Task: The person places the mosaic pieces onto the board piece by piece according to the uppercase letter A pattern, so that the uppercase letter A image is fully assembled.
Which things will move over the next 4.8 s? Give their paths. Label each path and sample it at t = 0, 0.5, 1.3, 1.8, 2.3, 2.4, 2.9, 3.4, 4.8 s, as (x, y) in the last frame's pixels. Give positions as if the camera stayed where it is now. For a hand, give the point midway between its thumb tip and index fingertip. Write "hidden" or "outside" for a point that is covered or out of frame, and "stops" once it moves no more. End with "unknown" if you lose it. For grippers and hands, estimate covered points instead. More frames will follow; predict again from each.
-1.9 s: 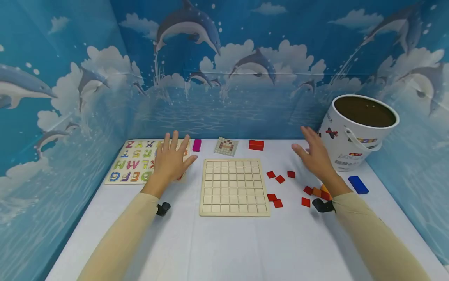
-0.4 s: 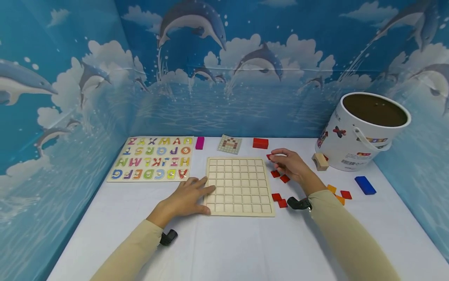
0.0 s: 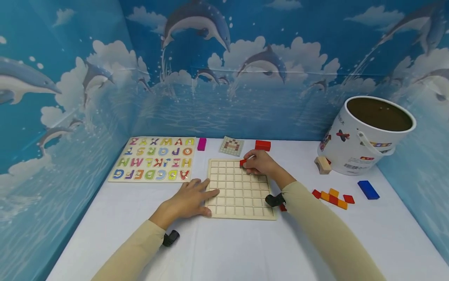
red square mosaic tile: (287, 181) (287, 181) (287, 181) (286, 180) (288, 177) (290, 175) (269, 160) (233, 166) (230, 170)
right hand: (251, 161) (245, 164) (293, 170) (291, 178) (293, 178) (294, 175) (275, 159) (238, 168) (286, 172)

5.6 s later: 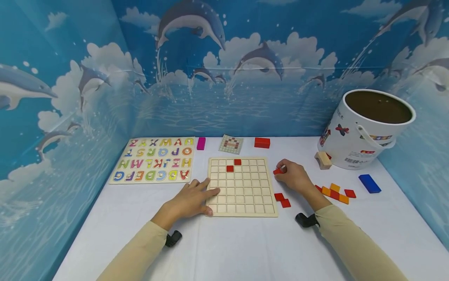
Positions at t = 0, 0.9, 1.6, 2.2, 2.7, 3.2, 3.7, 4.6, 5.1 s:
red square mosaic tile: (278, 171) (236, 165) (222, 175) stops
red square mosaic tile: (279, 197) (279, 197) (279, 197) (279, 197) (279, 197) (282, 192) (272, 180) (223, 182) (222, 183)
right hand: (283, 173) (240, 166) (232, 174) (285, 179) (285, 198) (287, 193) (279, 180) (230, 183) (235, 180)

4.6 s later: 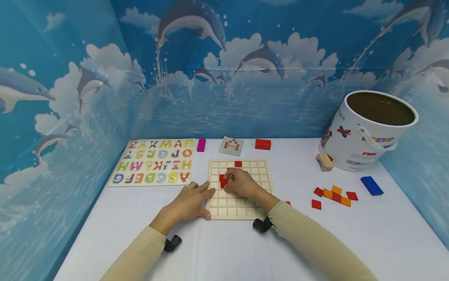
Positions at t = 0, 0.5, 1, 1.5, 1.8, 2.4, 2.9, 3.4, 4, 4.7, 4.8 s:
red square mosaic tile: (288, 203) (288, 203) (288, 203) (286, 204) (287, 204) (277, 191) (249, 186) (225, 189) (222, 192) stops
right hand: (231, 185) (236, 182) (290, 192) (293, 205) (295, 204) (282, 189) (256, 186) (233, 190) (232, 189) (235, 179) (242, 176)

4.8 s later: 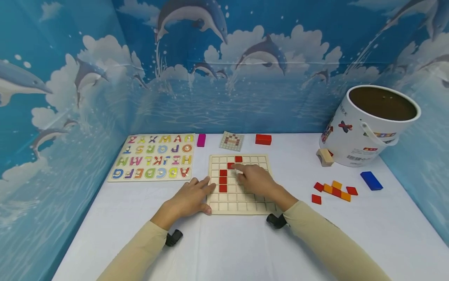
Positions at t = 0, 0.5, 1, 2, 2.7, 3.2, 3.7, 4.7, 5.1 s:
red square mosaic tile: (351, 190) (352, 190) (352, 190) (351, 176) (259, 160) (247, 165) stops
right hand: (242, 171) (326, 168) (360, 183) (352, 170) (266, 159) (254, 166) (282, 159) (325, 186) (326, 189)

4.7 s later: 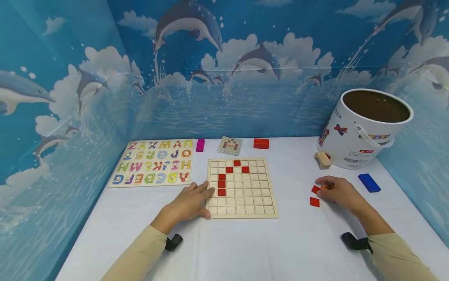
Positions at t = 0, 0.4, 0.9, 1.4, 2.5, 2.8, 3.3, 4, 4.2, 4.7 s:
red square mosaic tile: (316, 189) (317, 188) (322, 180) (307, 166) (254, 176) stops
right hand: (323, 188) (324, 191) (328, 179) (312, 165) (263, 174) (294, 170) (320, 190) (317, 201) (318, 203) (316, 195)

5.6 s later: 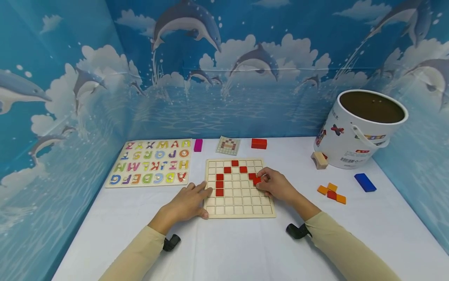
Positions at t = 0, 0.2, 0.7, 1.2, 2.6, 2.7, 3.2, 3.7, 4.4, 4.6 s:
red square mosaic tile: (332, 195) (332, 195) (332, 195) (332, 195) (326, 195) (323, 191) (281, 178) (256, 191) stops
right hand: (264, 181) (261, 183) (293, 174) (343, 188) (328, 196) (325, 191) (289, 177) (263, 192) (302, 180) (333, 176)

